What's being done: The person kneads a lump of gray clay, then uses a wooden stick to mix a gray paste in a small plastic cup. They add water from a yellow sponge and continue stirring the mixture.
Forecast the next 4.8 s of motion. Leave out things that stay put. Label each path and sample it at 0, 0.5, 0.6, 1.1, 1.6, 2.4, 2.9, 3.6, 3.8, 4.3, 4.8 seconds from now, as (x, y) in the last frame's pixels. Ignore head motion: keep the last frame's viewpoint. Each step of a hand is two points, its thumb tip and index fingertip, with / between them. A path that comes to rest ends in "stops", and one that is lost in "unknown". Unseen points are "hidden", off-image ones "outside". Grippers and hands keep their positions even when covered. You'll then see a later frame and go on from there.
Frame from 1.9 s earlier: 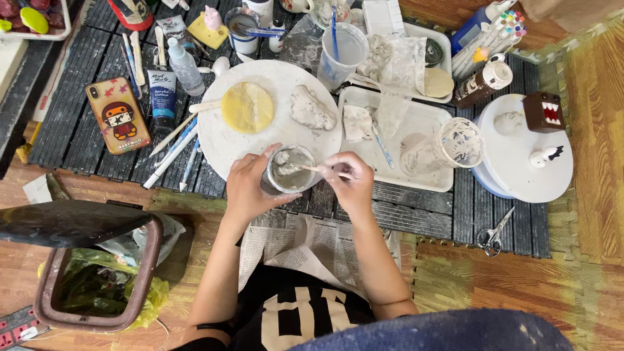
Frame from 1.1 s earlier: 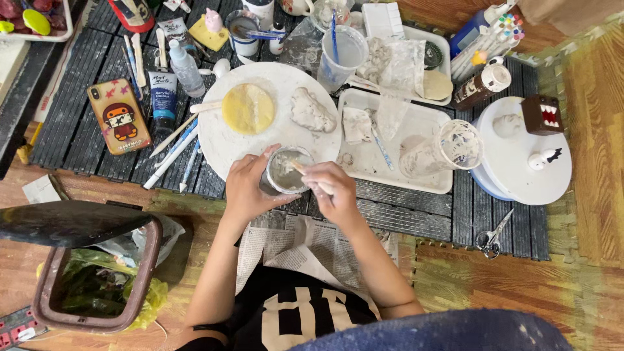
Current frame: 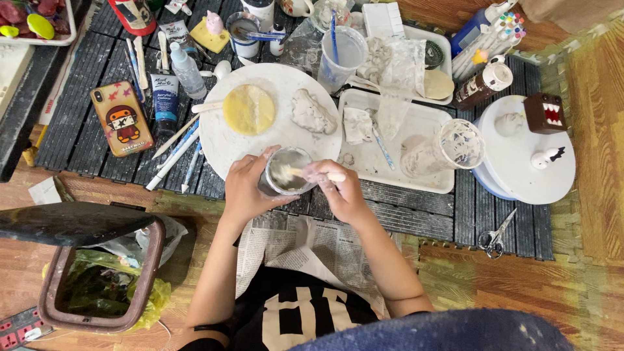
wooden stirring stick: (312, 175) (320, 173) (323, 164) (323, 169) (320, 167) (325, 163) (323, 171) (344, 168) (332, 170) stops
right hand: (318, 176)/(313, 177) (322, 169)/(316, 171) (326, 165)/(319, 170) (326, 166)/(319, 169) (324, 165)/(317, 169) (334, 160)/(322, 165) (345, 163)/(330, 170) (373, 165)/(365, 161) (356, 167)/(351, 160) (353, 175)/(351, 173) (354, 165)/(352, 157)

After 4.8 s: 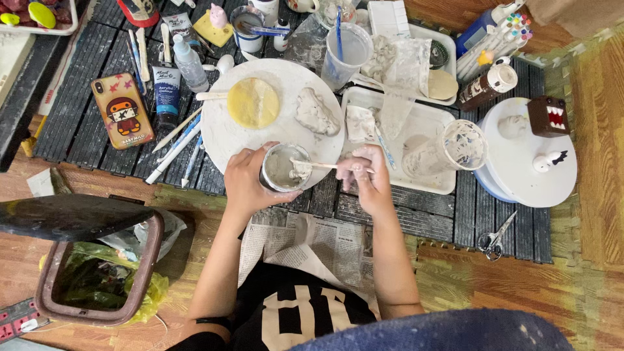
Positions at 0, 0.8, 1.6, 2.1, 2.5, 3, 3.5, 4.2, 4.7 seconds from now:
wooden stirring stick: (331, 167) (321, 161) (285, 149) (305, 157) (298, 153) (311, 158) (317, 156) (324, 155) (333, 164)
right hand: (357, 163)/(356, 154) (327, 169)/(326, 158) (295, 115)/(292, 136) (323, 132)/(314, 147) (311, 140)/(300, 149) (328, 142)/(319, 152) (333, 133)/(324, 147) (349, 141)/(340, 145) (367, 165)/(357, 161)

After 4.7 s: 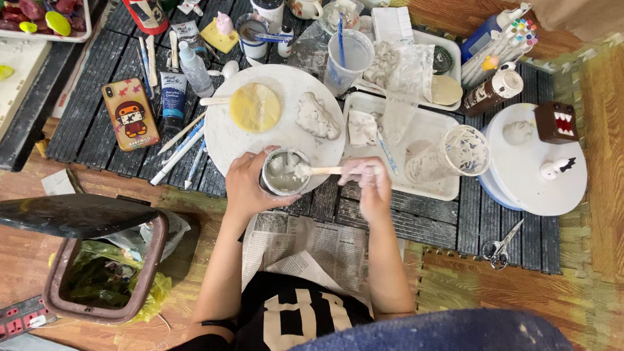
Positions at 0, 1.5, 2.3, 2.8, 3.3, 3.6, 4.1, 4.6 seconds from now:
wooden stirring stick: (334, 171) (315, 179) (304, 177) (318, 166) (315, 168) (299, 176) (289, 171) (307, 161)
right hand: (368, 171)/(358, 168) (335, 177)/(330, 175) (321, 168)/(317, 168) (347, 160)/(337, 159) (323, 152)/(317, 157) (308, 172)/(305, 174) (309, 173)/(295, 165) (332, 153)/(321, 157)

